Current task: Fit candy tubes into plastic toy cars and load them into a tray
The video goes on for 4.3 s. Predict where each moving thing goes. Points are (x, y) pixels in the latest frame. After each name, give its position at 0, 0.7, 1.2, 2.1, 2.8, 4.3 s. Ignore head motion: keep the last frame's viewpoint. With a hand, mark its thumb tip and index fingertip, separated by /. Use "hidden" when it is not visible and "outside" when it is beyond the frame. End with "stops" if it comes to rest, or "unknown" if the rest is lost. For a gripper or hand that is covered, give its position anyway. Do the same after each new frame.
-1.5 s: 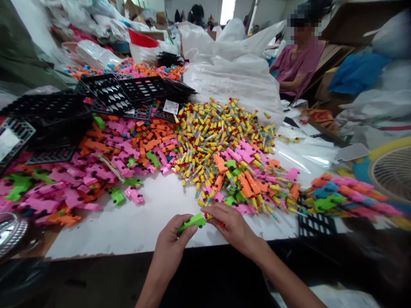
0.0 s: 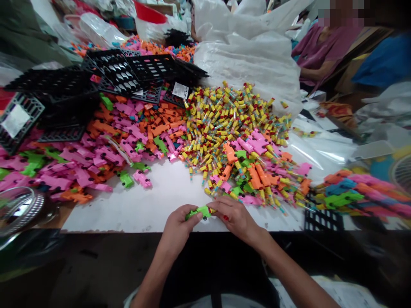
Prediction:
green toy car: (200, 213) (199, 219) (232, 151) (231, 135) stops
yellow candy tube: (213, 211) (211, 219) (248, 157) hidden hidden hidden
pink toy car: (142, 180) (142, 180) (142, 180) (167, 185) (202, 201) hidden
yellow candy tube: hidden hidden hidden (193, 204) (217, 197) hidden
left hand: (204, 214)/(201, 214) (203, 217)/(199, 219) (150, 179)/(136, 172) (167, 186)/(164, 185) (203, 203)/(203, 200) (167, 168)/(167, 156)
right hand: (214, 210)/(207, 208) (207, 225)/(209, 220) (246, 167)/(243, 150) (196, 204)/(191, 204) (218, 201)/(211, 194) (188, 183)/(182, 176)

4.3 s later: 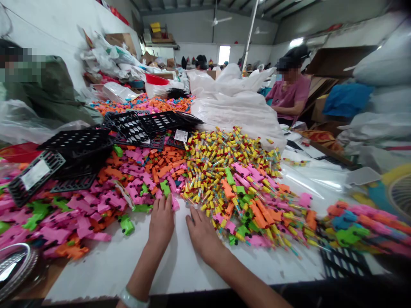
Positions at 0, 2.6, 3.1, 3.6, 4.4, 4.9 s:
green toy car: (165, 188) hidden hidden hidden (218, 273) (220, 300)
yellow candy tube: hidden hidden hidden (253, 252) (228, 265) (229, 298)
right hand: (192, 224)/(186, 217) (269, 197)/(260, 183) (304, 201)/(288, 196) (248, 259)/(241, 245) (231, 268)/(221, 265) (224, 304)/(230, 298)

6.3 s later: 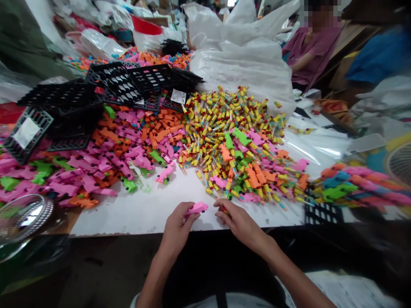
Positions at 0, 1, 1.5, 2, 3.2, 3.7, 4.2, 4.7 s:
pink toy car: (196, 209) (203, 216) (223, 168) (233, 152) stops
yellow candy tube: (221, 208) (215, 218) (241, 171) hidden hidden hidden hidden hidden
pink toy car: (166, 173) (166, 173) (166, 173) (167, 183) (197, 217) (228, 145) (219, 141) (219, 141)
yellow candy tube: hidden hidden hidden (195, 175) (207, 217) (245, 146) hidden hidden
green toy car: hidden hidden hidden (169, 173) (169, 173) (165, 173) (170, 185) (184, 198)
yellow candy tube: hidden hidden hidden hidden hidden hidden (180, 182) (195, 196)
left hand: (198, 211)/(199, 207) (202, 216)/(202, 218) (182, 186)/(178, 176) (172, 184)/(170, 180) (202, 218)/(199, 218) (173, 174)/(166, 170) (172, 188)/(168, 184) (186, 203)/(186, 194)
right hand: (219, 212)/(216, 209) (211, 222)/(208, 211) (233, 181)/(234, 173) (196, 178)/(194, 178) (205, 222)/(204, 218) (228, 159)/(229, 151) (185, 179)/(184, 180) (196, 200)/(189, 196)

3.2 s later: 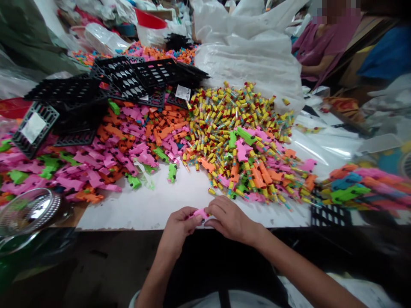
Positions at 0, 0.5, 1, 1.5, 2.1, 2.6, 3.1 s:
pink toy car: (200, 215) (233, 143) (223, 138) stops
yellow candy tube: (210, 216) (251, 145) hidden hidden hidden hidden hidden
green toy car: (172, 172) (169, 170) (173, 183) (188, 196) (193, 201) stops
yellow candy tube: hidden hidden (183, 179) (198, 193) (206, 197) stops
left hand: (205, 216)/(202, 216) (176, 172)/(169, 167) (174, 185)/(171, 182) (189, 200)/(189, 191) (194, 206)/(196, 197) stops
right hand: (208, 220)/(206, 216) (233, 158)/(234, 149) (188, 176)/(187, 178) (199, 198)/(192, 193) (205, 201)/(200, 195) (205, 202)/(200, 197) (208, 201)/(201, 198)

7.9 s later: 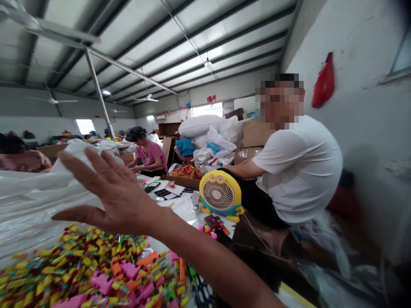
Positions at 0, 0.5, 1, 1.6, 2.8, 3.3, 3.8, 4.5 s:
right hand: (64, 212)/(73, 154) (240, 164)/(255, 149) unknown

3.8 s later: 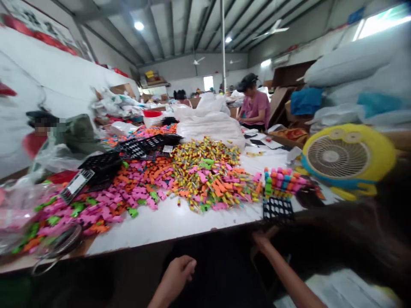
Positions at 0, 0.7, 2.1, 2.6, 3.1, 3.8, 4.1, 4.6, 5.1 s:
pink toy car: (152, 204) (150, 203) (176, 217) (177, 218) (178, 221) (202, 165) (202, 171) stops
yellow candy tube: (179, 201) (179, 201) (184, 212) (184, 217) (183, 218) hidden hidden hidden hidden
pink toy car: hidden hidden (162, 192) (162, 192) (162, 192) (162, 192) (161, 192) (162, 205) (159, 207)
left hand: (195, 261)/(195, 273) (155, 201)/(147, 202) (176, 214)/(178, 213) (175, 214)/(178, 214) (176, 216)/(179, 218) (169, 199)/(170, 195) (167, 198)/(166, 192) (162, 210)/(163, 208) (163, 207)/(163, 207)

